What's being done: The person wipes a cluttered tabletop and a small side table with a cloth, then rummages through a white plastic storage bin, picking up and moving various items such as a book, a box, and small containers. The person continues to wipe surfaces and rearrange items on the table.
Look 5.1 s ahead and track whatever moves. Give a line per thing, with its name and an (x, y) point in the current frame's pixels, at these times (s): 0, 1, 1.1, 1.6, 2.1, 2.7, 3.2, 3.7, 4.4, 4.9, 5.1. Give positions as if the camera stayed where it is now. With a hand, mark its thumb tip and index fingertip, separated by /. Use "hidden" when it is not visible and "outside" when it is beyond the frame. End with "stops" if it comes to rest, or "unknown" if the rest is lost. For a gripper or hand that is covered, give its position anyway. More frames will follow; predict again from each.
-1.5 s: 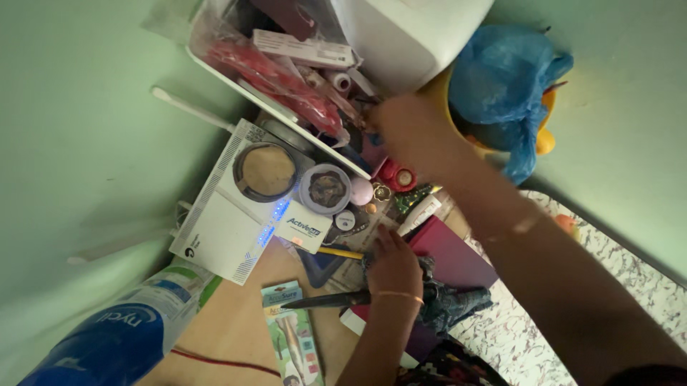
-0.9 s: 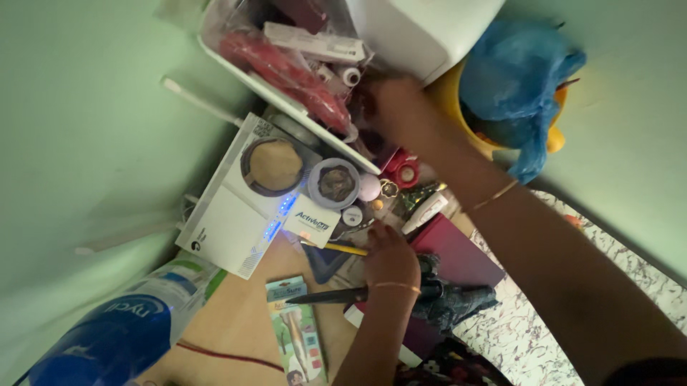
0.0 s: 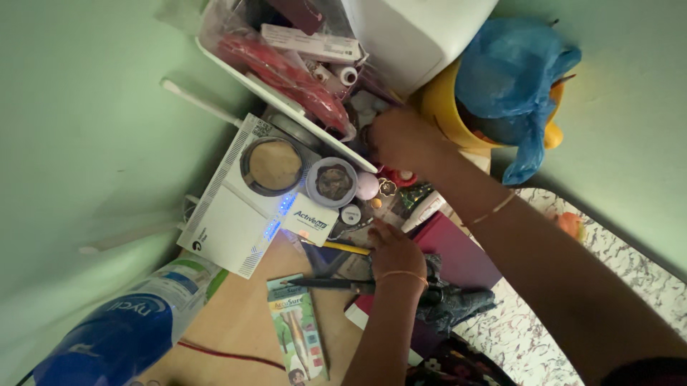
small bottle with gold-rimmed cap: (386, 188) (386, 188) (386, 188) (398, 191) (361, 109) (364, 115) stops
small copper-capped bottle: (376, 203) (376, 203) (376, 203) (376, 203) (376, 203) (376, 203) (376, 203) (410, 193) hidden hidden hidden
left hand: (408, 242)/(383, 218) (412, 257)/(385, 227) (421, 268)/(386, 226) (425, 275)/(389, 225) (409, 243)/(384, 221) (412, 245)/(382, 221) (417, 256)/(384, 222) (421, 265)/(383, 222) (411, 247)/(382, 221) stops
right hand: (380, 153)/(384, 148) (338, 88)/(337, 80) (395, 132)/(392, 120) (398, 205)/(392, 182) (369, 122)/(356, 105) (365, 109)/(360, 91) (400, 175)/(396, 163) (409, 205)/(406, 187) (403, 131)/(402, 130) (386, 149)/(401, 133) (361, 136)/(354, 106)

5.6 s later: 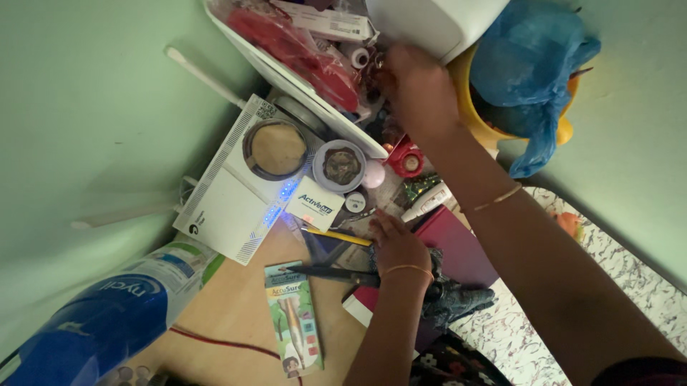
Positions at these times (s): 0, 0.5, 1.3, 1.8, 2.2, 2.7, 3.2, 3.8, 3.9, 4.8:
blue-green patterned cloth: (455, 299) (455, 299) (455, 299) (455, 299) (455, 299) (455, 299) (407, 273) (407, 270) (408, 269) (428, 281)
maroon SBI Life diary: (448, 262) (448, 262) (448, 262) (448, 262) (448, 262) (448, 262) (423, 277) (429, 258) stops
large black scissors: (352, 276) (352, 276) (352, 276) (352, 276) (352, 276) (352, 276) (352, 276) (346, 267) (347, 265) (549, 118)
small white tube: (427, 202) (427, 202) (423, 209) (421, 212) (443, 197) (386, 176) (391, 182) stops
left hand: (417, 245)/(386, 215) (415, 241)/(385, 214) (422, 242)/(389, 213) (413, 248)/(392, 214) (410, 252)/(396, 226) (408, 268)/(389, 240) (384, 326)/(362, 296) (346, 269)/(341, 261) (343, 264)/(340, 259) (423, 303)/(378, 259)
right hand: (382, 76)/(391, 65) (391, 85)/(390, 56) (379, 197)/(389, 162) (446, 251)/(430, 213) (418, 248)/(417, 216) (391, 192)/(388, 168) (424, 319)/(424, 277) (402, 325)/(387, 278) (391, 313)/(386, 279) (488, 162)/(515, 139)

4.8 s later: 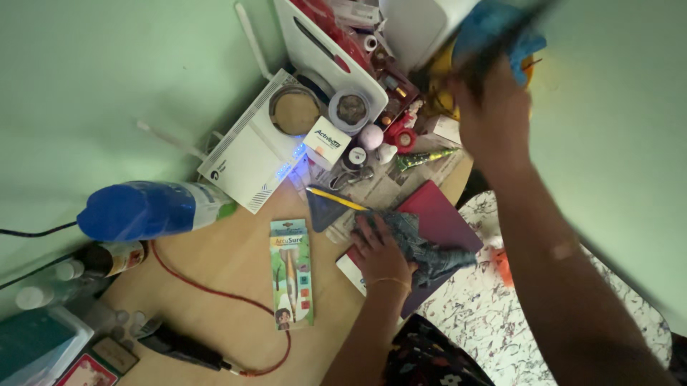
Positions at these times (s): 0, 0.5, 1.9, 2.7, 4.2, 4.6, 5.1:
blue-green patterned cloth: (416, 247) (414, 244) (407, 239) (421, 207) (436, 203) (405, 227) (402, 224)
maroon SBI Life diary: (419, 247) (419, 247) (419, 247) (420, 252) (424, 225) stops
large black scissors: (494, 51) (388, 5) (397, 37) stops
AccuSure thermometer package: (291, 274) (291, 274) (291, 274) (291, 274) (292, 269) (303, 256) (384, 45)
left hand: (412, 262)/(374, 218) (388, 232)/(372, 207) (393, 232)/(375, 211) (426, 224)/(412, 185) (334, 254)/(302, 238) (328, 250)/(277, 234) (422, 41)/outside
right hand: (457, 83)/(473, 62) (388, 24)/(395, 3) (417, 254)/(406, 220) (426, 238)/(419, 195) (445, 219)/(452, 198) (404, 245)/(413, 215) (400, 240)/(406, 208)

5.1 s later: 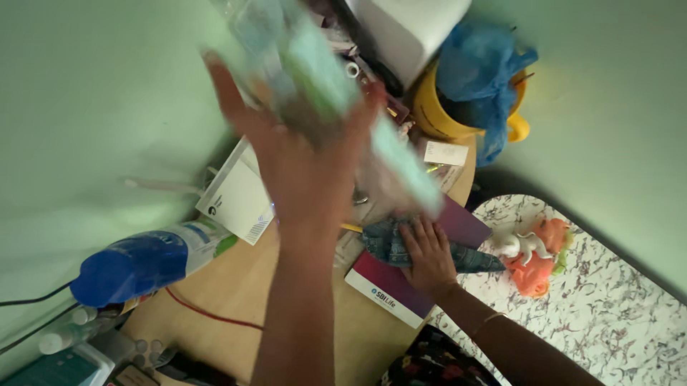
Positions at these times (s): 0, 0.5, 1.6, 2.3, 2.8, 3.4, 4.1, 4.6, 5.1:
blue-green patterned cloth: (403, 242) (392, 137) (426, 217) (428, 198) (413, 209) (402, 209) (405, 206) (374, 282) (438, 315)
maroon SBI Life diary: (413, 261) (413, 261) (413, 261) (413, 261) (413, 261) (413, 261) (416, 261) (429, 244) (421, 265)
AccuSure thermometer package: (338, 102) (319, 16) (350, 76) stops
yellow pencil: (352, 227) (352, 227) (352, 227) (375, 234) (509, 134) hidden hidden hidden hidden
left hand: (362, 112)/(229, 69) outside (353, 237)/(353, 242) (371, 243)/(381, 258) (432, 244)/(414, 218) (418, 255)/(411, 219) (420, 320)/(409, 263) (406, 318)/(397, 310) (430, 350)/(408, 323)
right hand: (400, 260)/(404, 228) (390, 141)/(407, 108) (421, 233)/(414, 212) (390, 233)/(383, 209) (491, 125)/(522, 111) (435, 210)/(436, 190) (424, 232)/(418, 197) (396, 311)/(393, 291) (440, 348)/(456, 347)

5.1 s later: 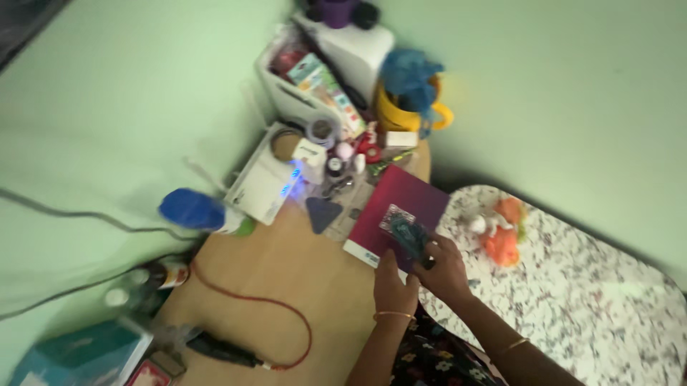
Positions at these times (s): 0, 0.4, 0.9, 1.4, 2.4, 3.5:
blue-green patterned cloth: (409, 235) (476, 268) (599, 329) (685, 336) outside outside
left hand: (411, 271)/(389, 248) (470, 306)/(452, 269) (586, 365)/(586, 310) (646, 356)/(650, 306) (685, 314)/outside outside
right hand: (417, 263)/(427, 257) (487, 294)/(483, 270) (599, 356)/(614, 329) (679, 355)/outside outside outside

